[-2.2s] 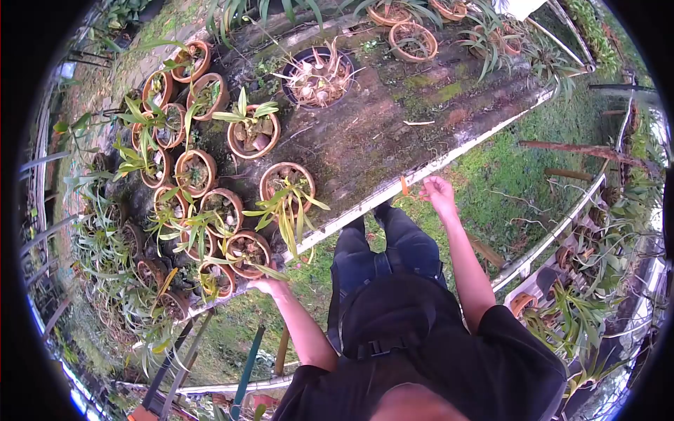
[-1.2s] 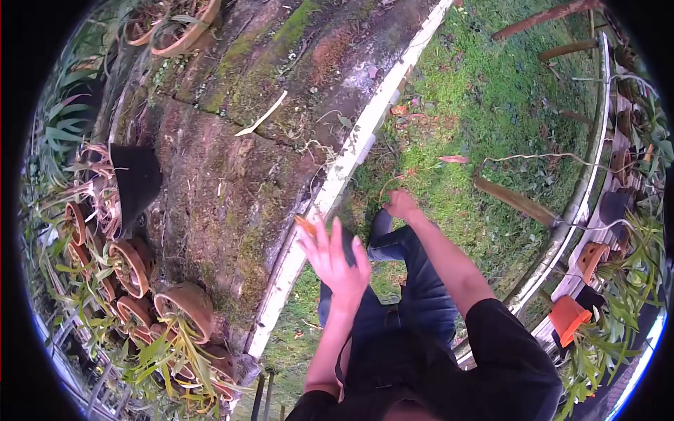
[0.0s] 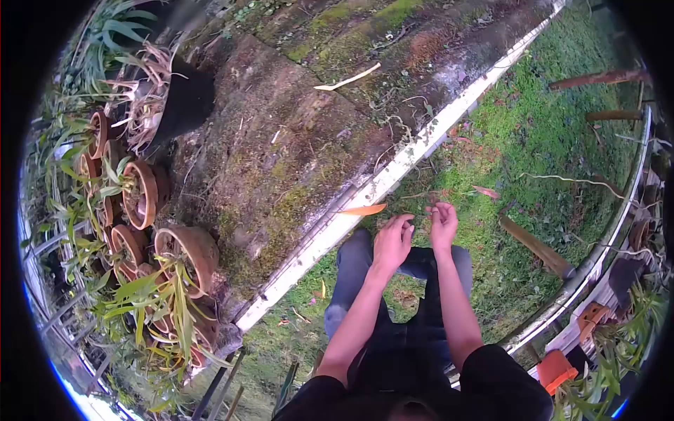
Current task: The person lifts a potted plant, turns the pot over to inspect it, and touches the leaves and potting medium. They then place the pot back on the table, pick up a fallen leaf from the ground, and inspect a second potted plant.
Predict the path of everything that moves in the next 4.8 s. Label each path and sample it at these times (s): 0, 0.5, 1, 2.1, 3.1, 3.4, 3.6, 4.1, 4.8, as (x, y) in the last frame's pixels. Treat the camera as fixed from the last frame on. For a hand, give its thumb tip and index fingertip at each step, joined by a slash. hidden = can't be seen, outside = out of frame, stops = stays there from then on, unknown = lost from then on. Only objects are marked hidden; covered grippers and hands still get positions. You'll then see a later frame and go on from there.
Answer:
terracotta pot with broad-leaved orchid, one yellow leaf and white tag: (130, 250) (130, 250) (130, 250) (130, 250) (105, 265) (108, 202) (130, 149) outside (330, 77)
small brown chunk of potting medium with thin root: (431, 209) (371, 230) (157, 356) hidden hidden hidden hidden hidden hidden
left hand: (411, 228)/(410, 219) (302, 307)/(310, 320) (237, 353)/(241, 342) (210, 352)/(214, 343) (136, 339)/(138, 327) (96, 283)/(123, 244) (95, 246)/(136, 189) (156, 35)/(271, 6) (123, 14)/(241, 12)
right hand: (434, 208)/(436, 205) (367, 240)/(375, 207) (162, 360)/(151, 349) (139, 280)/(133, 269) (83, 254)/(82, 228) (64, 196)/(76, 143) (69, 138)/(109, 52) unknown

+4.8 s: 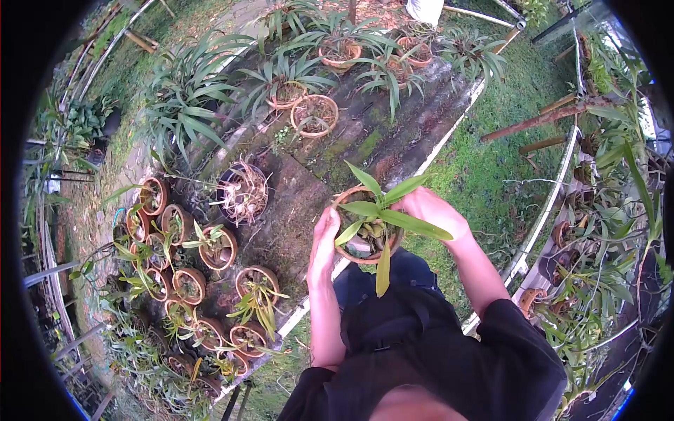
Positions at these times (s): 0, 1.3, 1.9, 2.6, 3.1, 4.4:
terracotta pot with broad-leaved orchid, one yellow leaf and white tag: (366, 224) (392, 181) (394, 198) (369, 201) stops
left hand: (332, 208)/(342, 201) (344, 169)/(355, 157) (359, 184)/(361, 177) (321, 193)/(335, 179) (334, 190)/(338, 179) (321, 192)/(335, 176)
right hand: (399, 218)/(397, 213) (469, 156)/(469, 145) (433, 191)/(427, 188) (452, 165)/(453, 160) (423, 195)/(414, 188) (457, 168)/(459, 166)

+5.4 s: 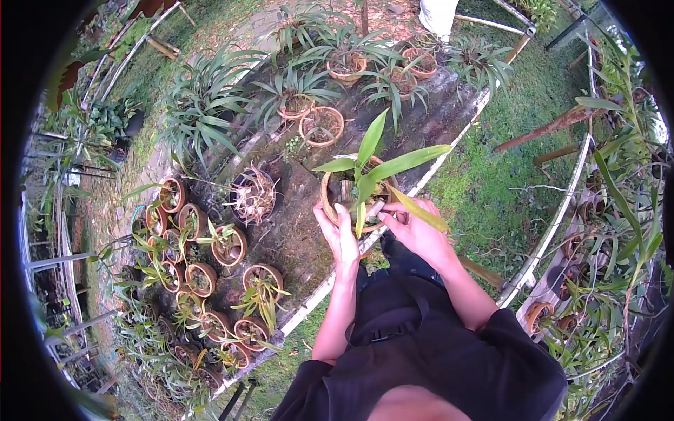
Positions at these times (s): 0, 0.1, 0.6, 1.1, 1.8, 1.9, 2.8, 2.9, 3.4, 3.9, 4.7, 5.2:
left hand: (338, 205)/(331, 196) (339, 205)/(330, 197) (344, 207)/(329, 199) (340, 205)/(330, 199) (319, 207)/(316, 198) (320, 207)/(317, 199) (335, 206)/(327, 200) (332, 207)/(329, 202) (340, 208)/(333, 199) (338, 213)/(327, 195) (326, 216)/(323, 201) (328, 216)/(310, 206)
right hand: (385, 217)/(386, 211) (385, 218)/(386, 213) (378, 225)/(380, 223) (376, 218)/(379, 223) (434, 188)/(438, 179) (425, 194)/(429, 179) (395, 204)/(397, 199) (404, 197)/(404, 195) (394, 211)/(402, 181) (408, 189)/(405, 172) (376, 229)/(380, 216) (371, 223)/(376, 209)

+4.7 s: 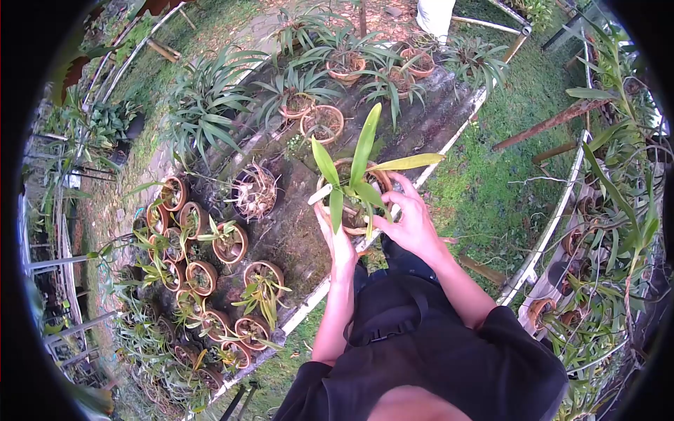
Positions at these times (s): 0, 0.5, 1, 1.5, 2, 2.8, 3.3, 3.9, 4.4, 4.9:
left hand: (327, 207)/(324, 193) (329, 207)/(311, 198) (331, 203)/(316, 194) (329, 203)/(316, 195) (341, 200)/(321, 193) (332, 205)/(318, 196) (336, 204)/(324, 196) (328, 204)/(318, 195) (333, 204)/(317, 195) (337, 204)/(322, 195)
right hand: (377, 218)/(381, 205) (372, 212)/(377, 199) (375, 208)/(374, 197) (427, 190)/(428, 186) (395, 209)/(393, 202) (420, 199)/(421, 190) (379, 216)/(383, 214) (403, 202)/(403, 201) (387, 213)/(389, 206) (381, 212)/(393, 213)

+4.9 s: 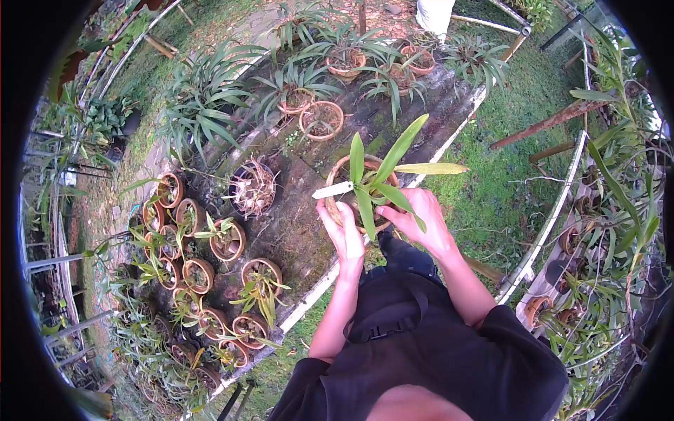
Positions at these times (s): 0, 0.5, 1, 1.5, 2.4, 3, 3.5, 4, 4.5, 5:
terracotta pot with broad-leaved orchid, one yellow leaf and white tag: (361, 194) (363, 196) (362, 193) (361, 198) (360, 199) (363, 194) (365, 187) (371, 215) (368, 236) (361, 255)
left hand: (339, 201)/(323, 191) (341, 204)/(320, 196) (340, 204)/(328, 191) (345, 197)/(324, 190) (342, 195)/(328, 189) (331, 200)/(334, 187) (355, 203)/(322, 187) (337, 220)/(341, 182) (334, 215)/(344, 200) (328, 219)/(340, 212)
right hand: (384, 209)/(396, 211) (382, 208)/(386, 211) (379, 212)/(381, 204) (379, 210)/(370, 199) (383, 208)/(380, 201) (413, 220)/(418, 193) (382, 214)/(395, 166) (403, 193)/(398, 183) (380, 209)/(357, 202) (377, 228)/(381, 226)

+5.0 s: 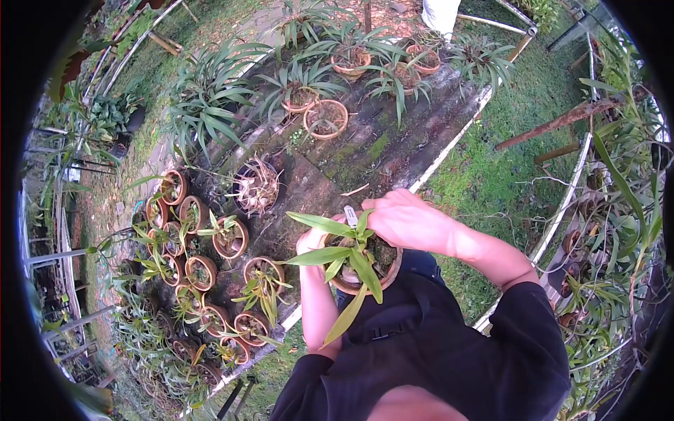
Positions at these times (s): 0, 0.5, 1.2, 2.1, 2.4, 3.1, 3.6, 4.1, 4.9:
terracotta pot with broad-leaved orchid, one yellow leaf and white tag: (363, 256) (360, 256) (347, 250) (364, 206) (368, 199) (371, 197) (356, 191) (351, 193) (343, 193)
left hand: (330, 219)/(343, 212) (336, 217)/(340, 213) (323, 210)/(329, 207) (325, 202)/(339, 193) (338, 204)/(334, 192) (340, 216)/(333, 194) (347, 213)/(321, 195) (346, 219)/(314, 203) (330, 223)/(311, 202)
right hand: (379, 229)/(383, 228) (379, 234)/(378, 231) (434, 212)/(437, 205) (399, 202)/(399, 187) (399, 194)/(395, 182) (411, 182)/(398, 168) (372, 249)/(369, 215) (359, 254)/(362, 217) (441, 208)/(439, 203)

